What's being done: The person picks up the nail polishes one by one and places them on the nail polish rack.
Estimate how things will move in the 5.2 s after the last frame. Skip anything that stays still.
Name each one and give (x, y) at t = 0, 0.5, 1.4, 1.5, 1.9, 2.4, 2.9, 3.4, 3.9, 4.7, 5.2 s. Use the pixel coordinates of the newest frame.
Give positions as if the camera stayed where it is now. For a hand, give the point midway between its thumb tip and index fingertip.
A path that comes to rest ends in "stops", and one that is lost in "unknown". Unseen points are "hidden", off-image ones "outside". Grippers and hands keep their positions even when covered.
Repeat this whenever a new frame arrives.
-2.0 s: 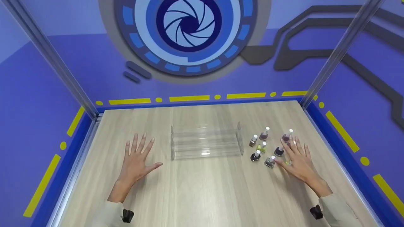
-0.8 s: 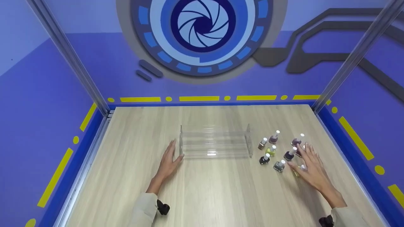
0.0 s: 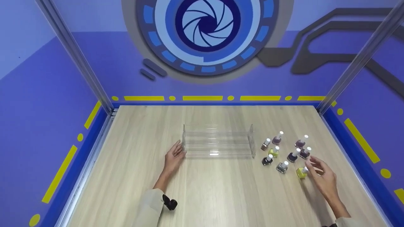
yellow nail polish bottle: (302, 173) (302, 173) (304, 173) (305, 173) (307, 166) (295, 152) (273, 138) (254, 129) (237, 121) (206, 122) (203, 126)
right hand: (310, 162) (306, 170) (310, 171) (310, 171) (312, 164) (299, 150) (278, 136) (258, 127) (240, 120) (209, 121) (205, 125)

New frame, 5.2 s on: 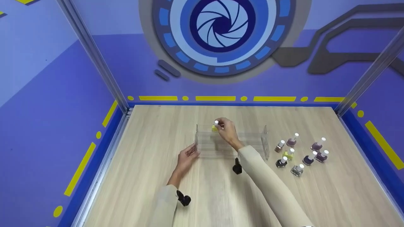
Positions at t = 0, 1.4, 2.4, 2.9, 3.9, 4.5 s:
right hand: (217, 125) (256, 127) (301, 148) (305, 158) (301, 169) (303, 168)

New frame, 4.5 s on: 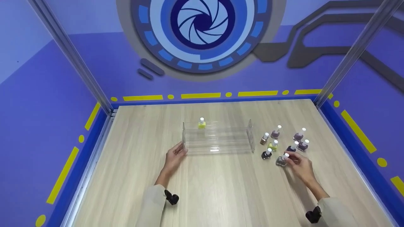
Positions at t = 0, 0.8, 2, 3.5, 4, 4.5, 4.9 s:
grey nail polish bottle: (282, 160) (279, 149) (250, 142) (210, 138) (205, 135) stops
right hand: (286, 158) (284, 147) (253, 140) (213, 137) (208, 134) (206, 133) (205, 136)

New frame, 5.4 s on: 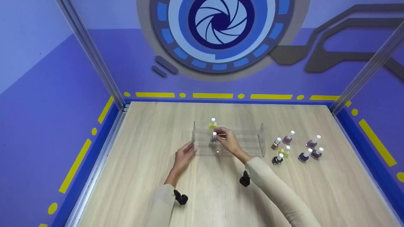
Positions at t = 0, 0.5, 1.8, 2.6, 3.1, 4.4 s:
right hand: (216, 135) (228, 134) (270, 144) (282, 155) (281, 158) (280, 158)

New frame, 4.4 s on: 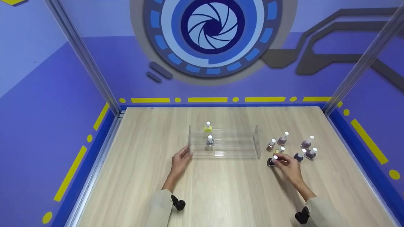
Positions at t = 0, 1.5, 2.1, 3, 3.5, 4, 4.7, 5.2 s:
black nail polish bottle: (271, 161) (254, 151) (244, 148) (221, 147) (212, 149) (209, 152) stops
right hand: (275, 160) (257, 151) (247, 147) (224, 145) (214, 147) (210, 151) (211, 152) (229, 152)

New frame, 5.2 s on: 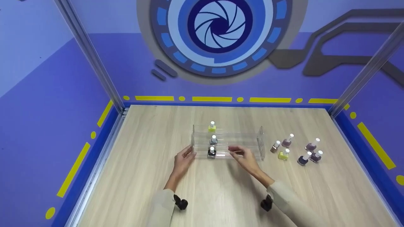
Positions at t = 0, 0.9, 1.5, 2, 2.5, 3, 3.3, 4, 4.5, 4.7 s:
purple nail polish bottle: (316, 157) (316, 157) (316, 157) (315, 157) (316, 158) (325, 155) (325, 152) (306, 140) (289, 137) (281, 136)
right hand: (232, 153) (317, 143) (324, 153) (318, 154) (320, 155) (330, 152) (331, 149) (312, 137) (294, 134) (286, 133)

